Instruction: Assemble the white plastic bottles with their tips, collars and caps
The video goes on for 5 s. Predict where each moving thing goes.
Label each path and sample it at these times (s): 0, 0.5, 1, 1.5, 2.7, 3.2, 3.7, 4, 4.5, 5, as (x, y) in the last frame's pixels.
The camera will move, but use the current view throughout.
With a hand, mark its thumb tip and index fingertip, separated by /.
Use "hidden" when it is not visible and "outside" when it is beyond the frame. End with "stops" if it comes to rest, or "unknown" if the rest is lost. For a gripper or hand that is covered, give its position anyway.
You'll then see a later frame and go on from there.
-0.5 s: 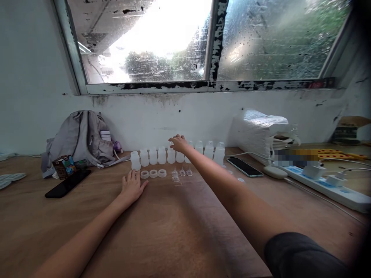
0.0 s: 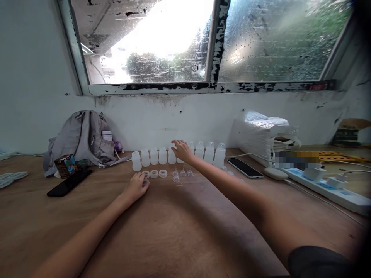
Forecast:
white screw collar: hidden (168, 197) (168, 192) (169, 201) (172, 193) (174, 191) (175, 193) (175, 188) (171, 184) (187, 178)
clear silicone tip: (176, 178) (177, 179) (170, 200) (169, 204) (173, 195) (174, 192) (174, 193) (175, 189) (172, 184) (190, 175)
left hand: (150, 183)/(149, 177) (171, 205)/(172, 192) (170, 198)/(171, 187) (171, 198)/(170, 192) (169, 188)/(171, 186) (169, 199)/(175, 187) (168, 203)/(176, 189) (171, 197)/(177, 184) (166, 199)/(172, 179) (163, 159)/(164, 153)
right hand: (173, 149)/(172, 144) (176, 183)/(178, 181) (181, 189)/(174, 190) (180, 191)/(173, 192) (176, 193)/(174, 190) (176, 190)/(176, 183) (177, 192)/(174, 185) (178, 187)/(175, 184) (175, 185)/(172, 181) (188, 179)/(187, 176)

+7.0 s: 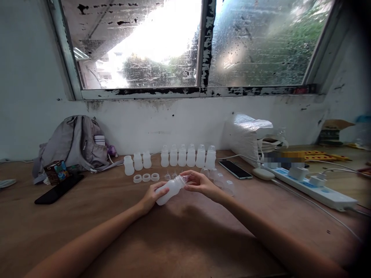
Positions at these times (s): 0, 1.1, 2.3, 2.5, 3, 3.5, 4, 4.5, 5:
white plastic bottle: (168, 192) (167, 196) (167, 198) (168, 199) (169, 197) (170, 199) (172, 200) (168, 194) (167, 197)
white screw collar: (180, 182) (181, 190) (180, 191) (181, 193) (181, 194) (182, 195) (184, 197) (181, 190) (181, 193)
clear silicone tip: (185, 179) (187, 188) (186, 188) (187, 191) (188, 192) (190, 193) (191, 194) (187, 187) (188, 191)
clear dome cap: (229, 187) (229, 187) (229, 187) (229, 187) (229, 187) (229, 187) (229, 187) (194, 181) (187, 192)
left hand: (169, 189)/(173, 186) (170, 193)/(174, 192) (171, 193)/(174, 193) (173, 197)/(174, 192) (175, 206)/(175, 191) (175, 207)/(174, 192) (175, 209)/(171, 193) (175, 201)/(169, 191) (174, 205)/(171, 193)
right hand: (186, 187)/(180, 176) (188, 187)/(187, 188) (188, 189)/(184, 185) (186, 196)/(180, 187) (182, 191)/(179, 191) (180, 190)/(180, 193) (217, 179)/(224, 178) (198, 175)/(197, 177) (191, 188)/(191, 189)

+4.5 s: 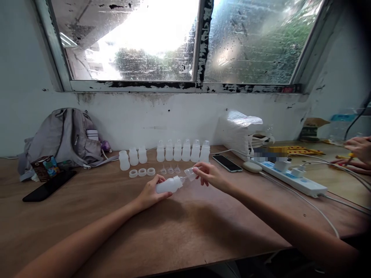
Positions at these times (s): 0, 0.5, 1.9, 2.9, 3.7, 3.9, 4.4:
white plastic bottle: (166, 186) (165, 189) (168, 185) (155, 153) stops
white screw collar: (177, 182) (178, 185) (165, 172) hidden (153, 147) stops
white screw collar: (151, 171) (151, 171) (151, 171) (151, 171) (151, 171) (151, 171) (159, 169)
clear silicone tip: (183, 179) (184, 184) (165, 165) hidden hidden (153, 143) (153, 143)
clear dome cap: (190, 174) (184, 184) (166, 166) hidden (153, 143) stops
left hand: (171, 193)/(166, 184) (171, 196)/(168, 186) (170, 197)/(163, 177) (155, 144)/(152, 141) (156, 143)/(153, 139) (159, 163)/(155, 158) (159, 171)/(158, 166)
right hand: (195, 168)/(193, 170) (187, 180)/(187, 182) (185, 173)/(182, 168) (186, 180)/(184, 178) (186, 181)/(183, 179) (184, 177)/(182, 178) (174, 171)/(175, 169)

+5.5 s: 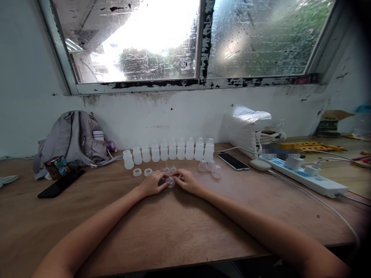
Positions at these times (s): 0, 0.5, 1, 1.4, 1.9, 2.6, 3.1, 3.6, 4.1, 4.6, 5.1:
white plastic bottle: (146, 155) (146, 155) (146, 155) (146, 155) (146, 155) (146, 155) (149, 152) (163, 173) (163, 178) (162, 179) (161, 181)
white screw collar: (170, 181) (170, 182) (174, 177) (175, 177) (175, 178) (169, 173) (170, 172) (174, 168) (174, 173) stops
clear silicone tip: (172, 185) (171, 184) (174, 179) (175, 177) (175, 178) (175, 173) (175, 172) (178, 168) (178, 171) stops
left hand: (169, 184)/(170, 179) (169, 181)/(169, 179) (172, 177)/(174, 172) (173, 189)/(176, 176) (174, 184)/(177, 175) (158, 160)/(159, 155) (151, 154)/(151, 150) (167, 178)/(162, 165) (169, 184)/(164, 174) stops
right hand: (175, 178)/(172, 178) (176, 185)/(170, 181) (177, 178)/(178, 177) (177, 178)/(177, 173) (176, 178)/(175, 173) (174, 172)/(176, 176) (175, 171)/(176, 175) (180, 167)/(179, 168) (180, 169)/(179, 169) (180, 169)/(184, 176) (176, 175)/(173, 170)

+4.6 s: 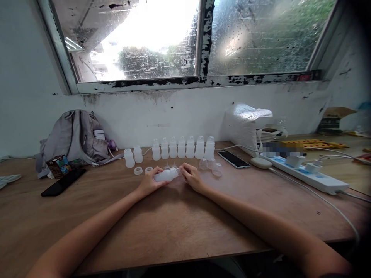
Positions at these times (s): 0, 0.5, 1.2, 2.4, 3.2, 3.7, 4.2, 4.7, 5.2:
white plastic bottle: (163, 176) (163, 178) (180, 181) (161, 174) (161, 183) (163, 187) (164, 185) (164, 186) (167, 184)
white screw collar: (174, 173) (172, 172) (184, 167) (171, 169) (175, 179) (177, 185) (177, 184) (179, 184) (180, 182)
clear silicone tip: (179, 171) (177, 169) hidden (176, 165) (181, 178) (183, 183) (184, 182) (185, 183) (186, 180)
clear dome cap: (203, 164) (203, 164) (203, 164) (202, 163) (182, 178) (184, 183) (184, 182) (184, 183) (186, 180)
left hand: (169, 182)/(165, 174) (169, 180)/(166, 175) (182, 171)/(189, 178) (167, 179)/(163, 171) (168, 191)/(167, 178) (169, 196)/(169, 180) stops
right hand: (180, 167)/(185, 174) (177, 172)/(174, 168) (180, 158)/(174, 159) (198, 160)/(199, 158) (187, 175)/(186, 177) (188, 173)/(195, 188) (186, 182)/(184, 172) (185, 183)/(185, 180) (186, 182)/(185, 178)

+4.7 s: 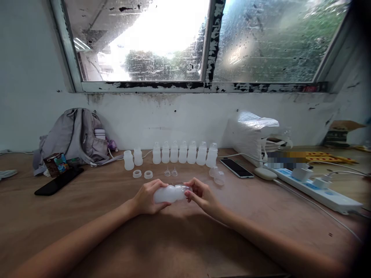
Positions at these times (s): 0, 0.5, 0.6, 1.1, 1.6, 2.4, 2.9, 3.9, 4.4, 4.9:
white plastic bottle: (165, 195) (167, 192) (167, 191) (166, 172) (149, 154) stops
white screw collar: (179, 192) (181, 190) (181, 188) (168, 158) (159, 153) (148, 148) stops
white screw collar: (148, 175) (148, 175) (148, 175) (148, 175) (148, 175) (157, 175) (162, 176) (163, 179) (164, 180) (167, 184)
clear silicone tip: (186, 192) (188, 189) (187, 186) (169, 152) (160, 148) (148, 144) stops
clear silicone tip: (174, 173) (174, 173) (174, 173) (174, 173) (174, 173) (176, 171) (175, 172) (168, 177) (166, 179) (168, 184)
clear dome cap: (185, 192) (188, 188) (187, 186) (169, 152) (159, 148) (148, 144) stops
left hand: (169, 204)/(168, 188) (170, 203)/(170, 187) (172, 201)/(171, 182) (173, 161)/(169, 156) (152, 146)/(145, 142) (157, 169)/(155, 161) (161, 171)/(165, 171) (168, 185)/(164, 174) (169, 186)/(164, 177) (170, 191)/(170, 180)
right hand: (186, 192)/(186, 188) (188, 191)/(186, 186) (187, 187)/(184, 180) (172, 158)/(173, 147) (178, 173)/(177, 167) (177, 168)/(177, 166) (177, 173)/(173, 169) (170, 175)/(168, 170) (170, 177)/(168, 172) (167, 184)/(169, 183)

